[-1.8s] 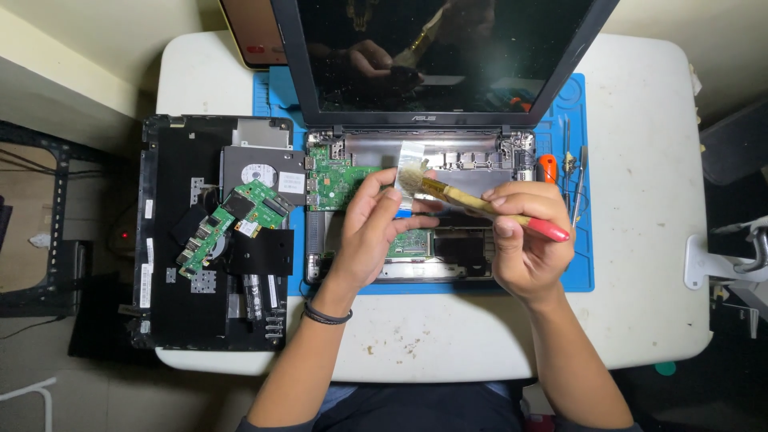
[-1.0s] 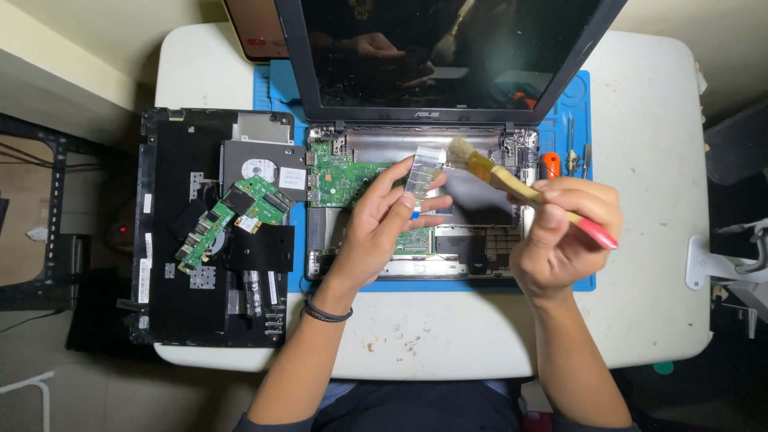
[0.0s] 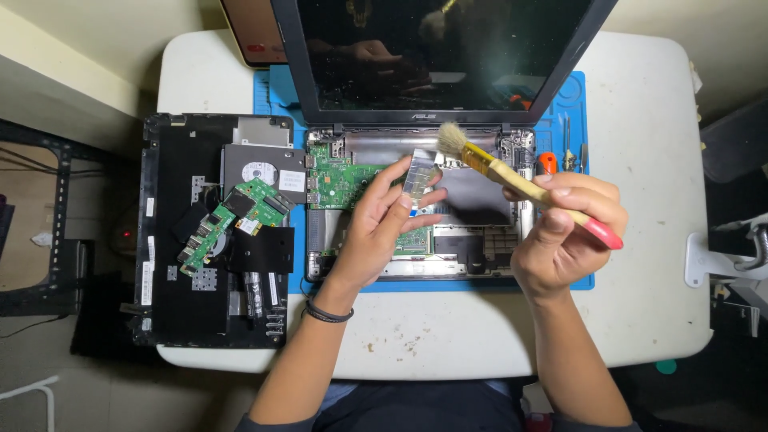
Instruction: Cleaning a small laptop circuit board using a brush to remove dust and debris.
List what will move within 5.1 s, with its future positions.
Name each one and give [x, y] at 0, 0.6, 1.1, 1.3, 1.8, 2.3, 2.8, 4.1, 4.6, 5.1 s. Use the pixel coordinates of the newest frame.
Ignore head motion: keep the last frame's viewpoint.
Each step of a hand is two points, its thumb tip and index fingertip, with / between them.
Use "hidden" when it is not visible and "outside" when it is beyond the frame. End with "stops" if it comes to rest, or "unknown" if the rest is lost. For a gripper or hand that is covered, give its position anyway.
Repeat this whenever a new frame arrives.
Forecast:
wooden paintbrush with red tip: [526, 187] [484, 221] [487, 229] [478, 229] [509, 211] [512, 200] [520, 195] [452, 245] [458, 243] [447, 252]
flat ribbon cable with blue tab: [418, 180] [419, 188] [410, 184] [405, 179] [399, 182] [415, 199] [409, 201] [393, 193] [385, 191] [387, 189]
left hand: [409, 200]/[415, 159] [405, 197]/[424, 168] [400, 189]/[416, 165] [397, 187]/[412, 161] [391, 187]/[409, 170] [408, 200]/[428, 193] [396, 204]/[420, 173] [379, 177]/[422, 164] [375, 185]/[414, 166] [376, 182]/[407, 161]
right hand: [555, 209]/[546, 198] [495, 221]/[490, 219] [506, 231]/[499, 228] [488, 233]/[485, 233] [544, 204]/[531, 205] [559, 213]/[548, 206] [558, 207]/[547, 202] [462, 262]/[456, 251] [471, 269]/[464, 256] [465, 270]/[455, 259]

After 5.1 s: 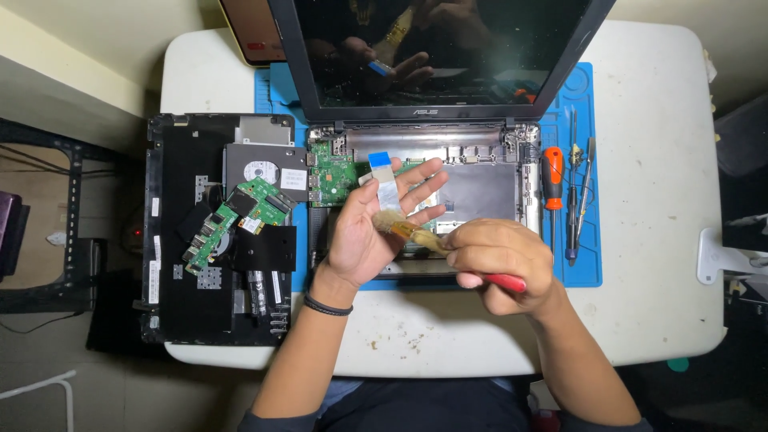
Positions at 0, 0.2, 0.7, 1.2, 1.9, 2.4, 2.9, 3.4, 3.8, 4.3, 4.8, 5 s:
wooden paintbrush with red tip: [446, 251] [480, 231] [475, 222] [486, 208] [447, 234] [454, 235] [472, 224] [458, 216] [490, 180] [422, 150] [414, 150] [415, 149]
flat ribbon cable with blue tab: [386, 187] [389, 189] [392, 192] [380, 217] [377, 225] [376, 201] [367, 200] [371, 201] [360, 190] [320, 174] [355, 195] [378, 197]
left hand: [375, 180]/[406, 158] [378, 180]/[408, 159] [389, 185]/[406, 199] [391, 193]/[391, 218] [370, 178]/[405, 198] [368, 177]/[401, 190] [357, 173]/[389, 185] [362, 173]/[396, 183] [350, 174]/[387, 168] [331, 181]/[348, 167] [367, 189]/[374, 174] [386, 193]/[386, 171]
right hand: [465, 269]/[454, 258] [494, 245]/[485, 235] [509, 234]/[501, 220] [529, 231]/[527, 214] [470, 266]/[469, 249] [486, 240]/[481, 235] [499, 229]/[490, 222] [487, 216]/[485, 212] [529, 179]/[539, 165] [465, 151]/[472, 140] [447, 150]/[446, 139] [447, 153]/[441, 139]

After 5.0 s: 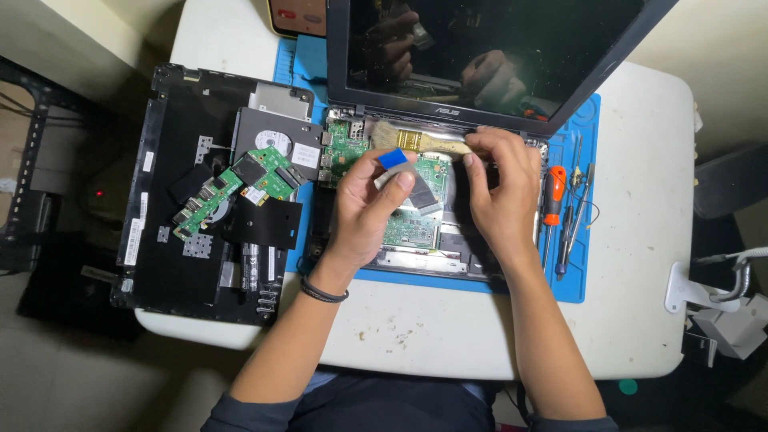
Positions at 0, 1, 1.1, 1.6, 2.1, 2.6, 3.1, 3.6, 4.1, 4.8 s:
flat ribbon cable with blue tab: [406, 181] [424, 186] [425, 187] [439, 197] [555, 223] [575, 213] stops
left hand: [411, 180]/[413, 159] [427, 189]/[424, 171] [429, 189]/[426, 172] [437, 193]/[436, 175] [425, 182]/[423, 168] [425, 185]/[423, 173] [425, 185]/[423, 173] [430, 189]/[431, 180] [433, 212]/[435, 209] [412, 206]/[406, 208]
right hand: [469, 152]/[467, 137] [449, 192]/[447, 177] [449, 192]/[447, 179] [453, 202]/[452, 201] [580, 221]/[571, 225] [593, 209]/[583, 220] [591, 205]/[586, 209] [628, 190]/[616, 192] [455, 189]/[448, 185] [310, 199]/[312, 179]

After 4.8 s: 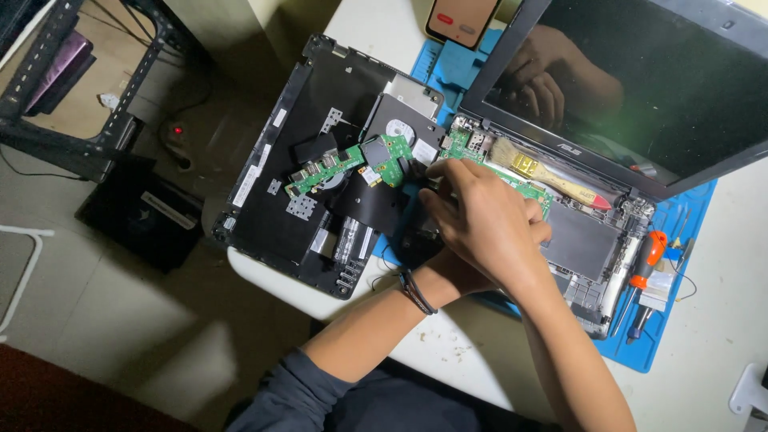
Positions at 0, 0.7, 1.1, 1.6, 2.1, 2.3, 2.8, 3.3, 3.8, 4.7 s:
wooden paintbrush with red tip: [547, 176] [547, 176] [547, 176] [547, 176] [547, 176] [547, 176] [550, 181] [609, 195] [633, 209] [630, 246]
small green circuit board with ports: [356, 158] [359, 157] [394, 167] [538, 179] [524, 194] [526, 197] [519, 192] [511, 188] [510, 187] [517, 182]
left hand: [506, 232]/[498, 232] [509, 236]/[501, 238] [519, 244]/[509, 249] [541, 235]/[549, 205] [539, 204]/[561, 174] [544, 211]/[563, 186] [536, 208]/[557, 194] [507, 187]/[563, 187] [505, 182]/[569, 184] [528, 187]/[570, 176]
right hand: [425, 199]/[431, 181] [417, 171]/[415, 163] [466, 182]/[462, 178] [600, 221]/[591, 215] [587, 234]/[580, 226] [604, 225]/[605, 211] [597, 213]/[603, 200] [678, 215]/[678, 196] [677, 218]/[666, 206] [675, 263]/[670, 259]

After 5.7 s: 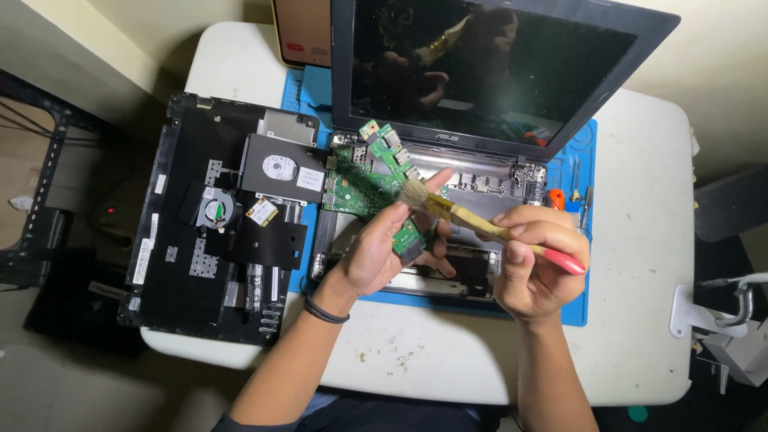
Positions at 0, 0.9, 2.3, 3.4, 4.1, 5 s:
wooden paintbrush with red tip: [486, 227] [491, 219] [527, 212] [537, 208] [540, 200] [552, 195]
small green circuit board with ports: [401, 187] [414, 192] [430, 206] [443, 211] stops
left hand: [407, 201]/[446, 177] [417, 206]/[456, 195] [430, 224]/[455, 219] [439, 228]/[467, 198] [434, 227]/[466, 199] [441, 228]/[465, 222]
right hand: [525, 241]/[526, 238] [533, 249]/[538, 236] [565, 234]/[595, 242] [577, 236]/[611, 247] [597, 223]/[624, 222] [603, 215]/[622, 215]

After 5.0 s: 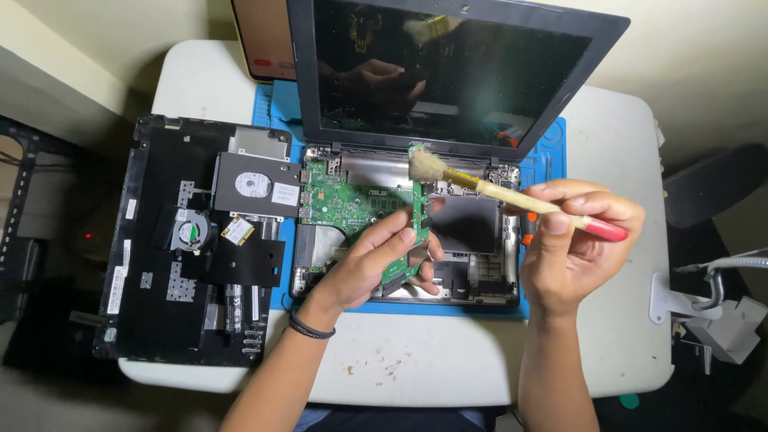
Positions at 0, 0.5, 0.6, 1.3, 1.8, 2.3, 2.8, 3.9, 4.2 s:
wooden paintbrush with red tip: [514, 198] [526, 199] [527, 198] [525, 199] [533, 205] [528, 208] [525, 195] [517, 199] [530, 189]
left hand: [414, 235]/[438, 227] [419, 235]/[450, 214] [420, 235]/[451, 216] [417, 236]/[449, 217] [414, 234]/[445, 215] [414, 231]/[443, 214] [404, 224]/[433, 204] [411, 235]/[444, 219] [410, 234]/[441, 217]
right hand: [565, 214]/[585, 211] [583, 220]/[592, 210] [574, 214]/[586, 211] [577, 218]/[588, 212] [584, 218]/[592, 213] [557, 234]/[559, 227] [542, 209]/[569, 215] [546, 215]/[572, 220] [554, 212]/[580, 218]

